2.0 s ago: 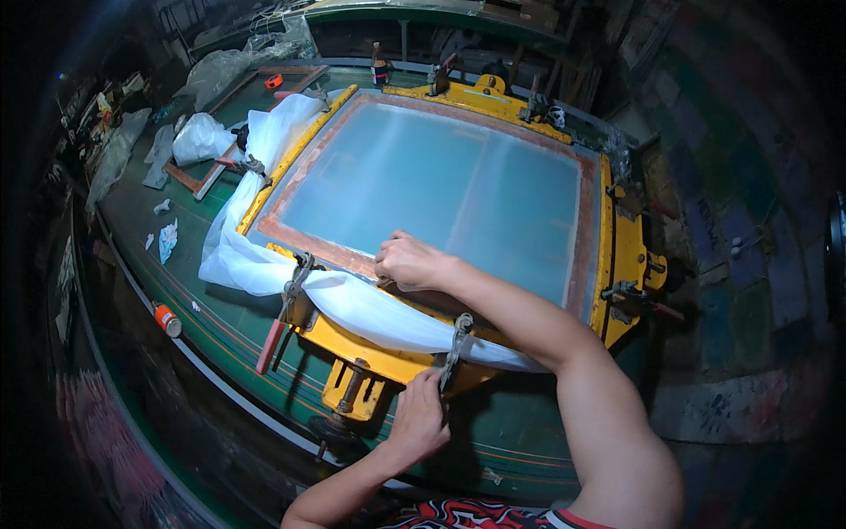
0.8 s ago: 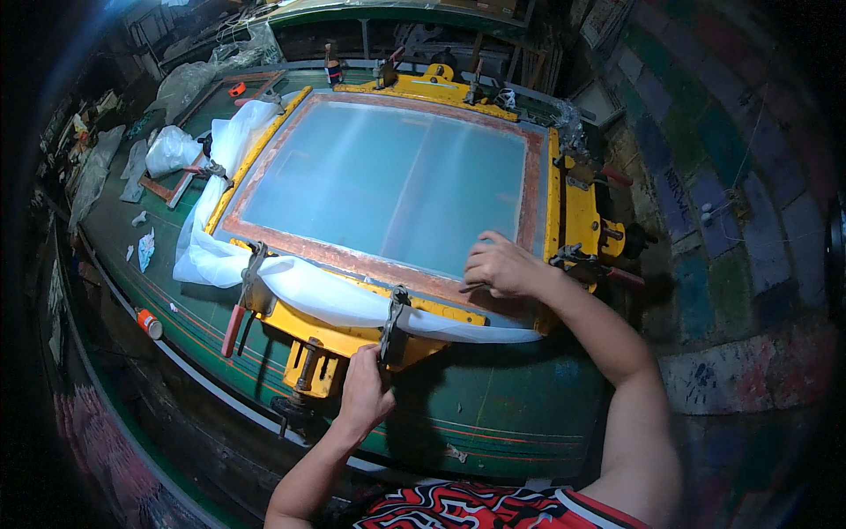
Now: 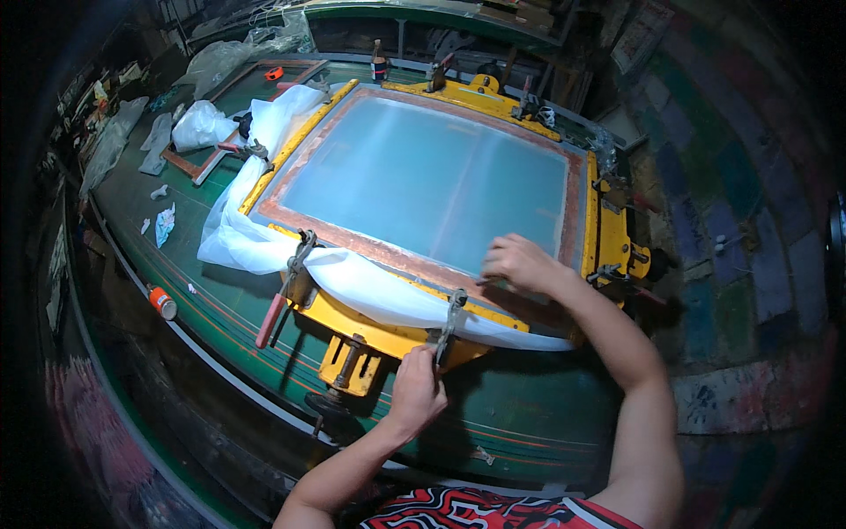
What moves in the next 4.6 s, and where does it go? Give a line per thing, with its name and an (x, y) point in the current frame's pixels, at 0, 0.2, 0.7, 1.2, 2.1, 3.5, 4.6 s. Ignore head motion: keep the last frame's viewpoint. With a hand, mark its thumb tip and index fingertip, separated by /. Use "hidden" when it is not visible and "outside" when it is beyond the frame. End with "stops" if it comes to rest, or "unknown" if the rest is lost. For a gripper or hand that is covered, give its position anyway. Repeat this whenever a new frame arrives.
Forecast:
small brown scraper block: (489, 279) (416, 250) (464, 268) (400, 251) (446, 258) (338, 224) (291, 197)
left hand: (434, 376)/(435, 351) (437, 377)/(437, 351) (438, 382)/(439, 355) (439, 383)/(439, 356) (313, 310)/(305, 282) (316, 317)/(315, 295) (327, 321)/(326, 298)
right hand: (501, 280)/(488, 277) (423, 251)/(418, 250) (467, 266)/(459, 266) (411, 251)/(405, 251) (453, 254)/(443, 256) (351, 220)/(344, 219) (302, 196)/(297, 197)

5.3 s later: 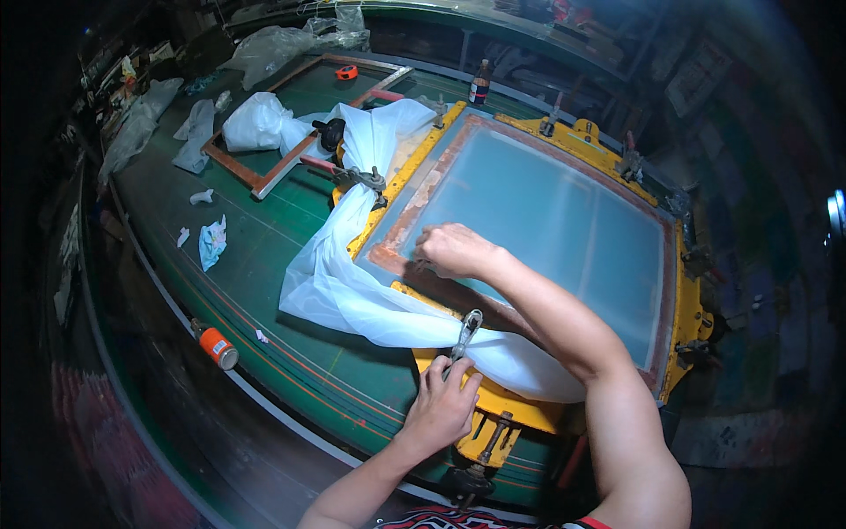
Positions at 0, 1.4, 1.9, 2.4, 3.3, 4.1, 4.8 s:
small brown scraper block: (419, 261) (419, 192) (389, 207) (423, 248) (483, 212) (481, 122) (458, 157)
left hand: (472, 398)/(475, 377) (459, 400)/(476, 381) (457, 403)/(470, 381) (443, 386)/(452, 379) (424, 373)/(423, 359) (364, 219)/(364, 185) (366, 219)/(368, 184)
right hand: (434, 260)/(423, 258) (430, 196)/(429, 191) (398, 215)/(400, 212) (423, 252)/(428, 244) (488, 206)/(488, 206) (481, 125)/(484, 123) (465, 162)/(465, 161)

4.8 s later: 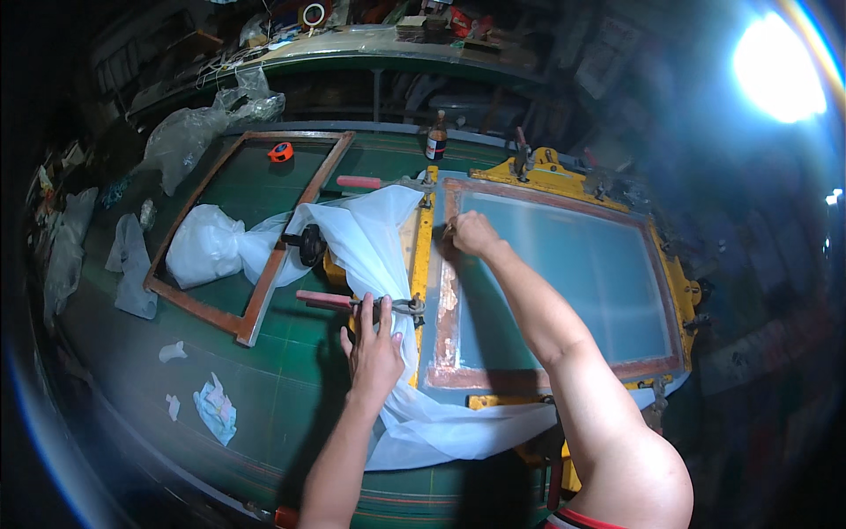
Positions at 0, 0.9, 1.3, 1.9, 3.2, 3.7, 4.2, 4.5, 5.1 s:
small brown scraper block: (451, 231) (467, 298) (461, 197) (454, 206) (458, 323) (443, 384) (595, 343) (623, 348) (624, 359)
left hand: (398, 339)/(385, 301) (384, 335)/(384, 290) (384, 347)/(382, 299) (382, 343)/(380, 301) (380, 427)/(371, 381) (417, 423)/(407, 386) (542, 457)/(543, 436) (550, 454)/(541, 429) (531, 461)/(535, 436)
right hand: (460, 236)/(457, 234) (476, 306)/(467, 301) (472, 204)/(467, 198) (464, 212)/(464, 210) (474, 330)/(469, 324) (457, 386)/(449, 380) (609, 343)/(596, 338) (636, 343)/(620, 342) (638, 355)/(622, 355)

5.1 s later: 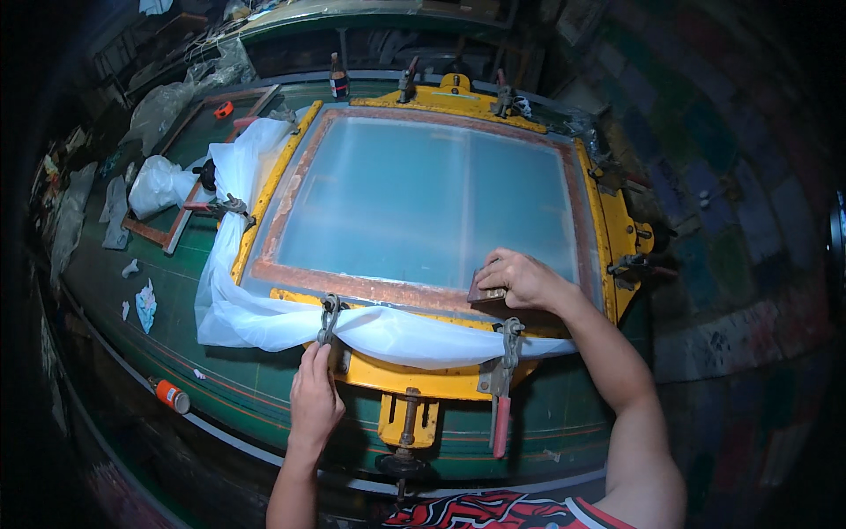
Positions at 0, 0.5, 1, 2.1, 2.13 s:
small brown scraper block: (484, 291) (458, 297) (421, 305) (436, 305) (443, 306)
right hand: (508, 291)/(480, 285) (484, 297)/(451, 293) (438, 302)/(415, 303) (452, 299)/(424, 303) (460, 300)/(432, 304)

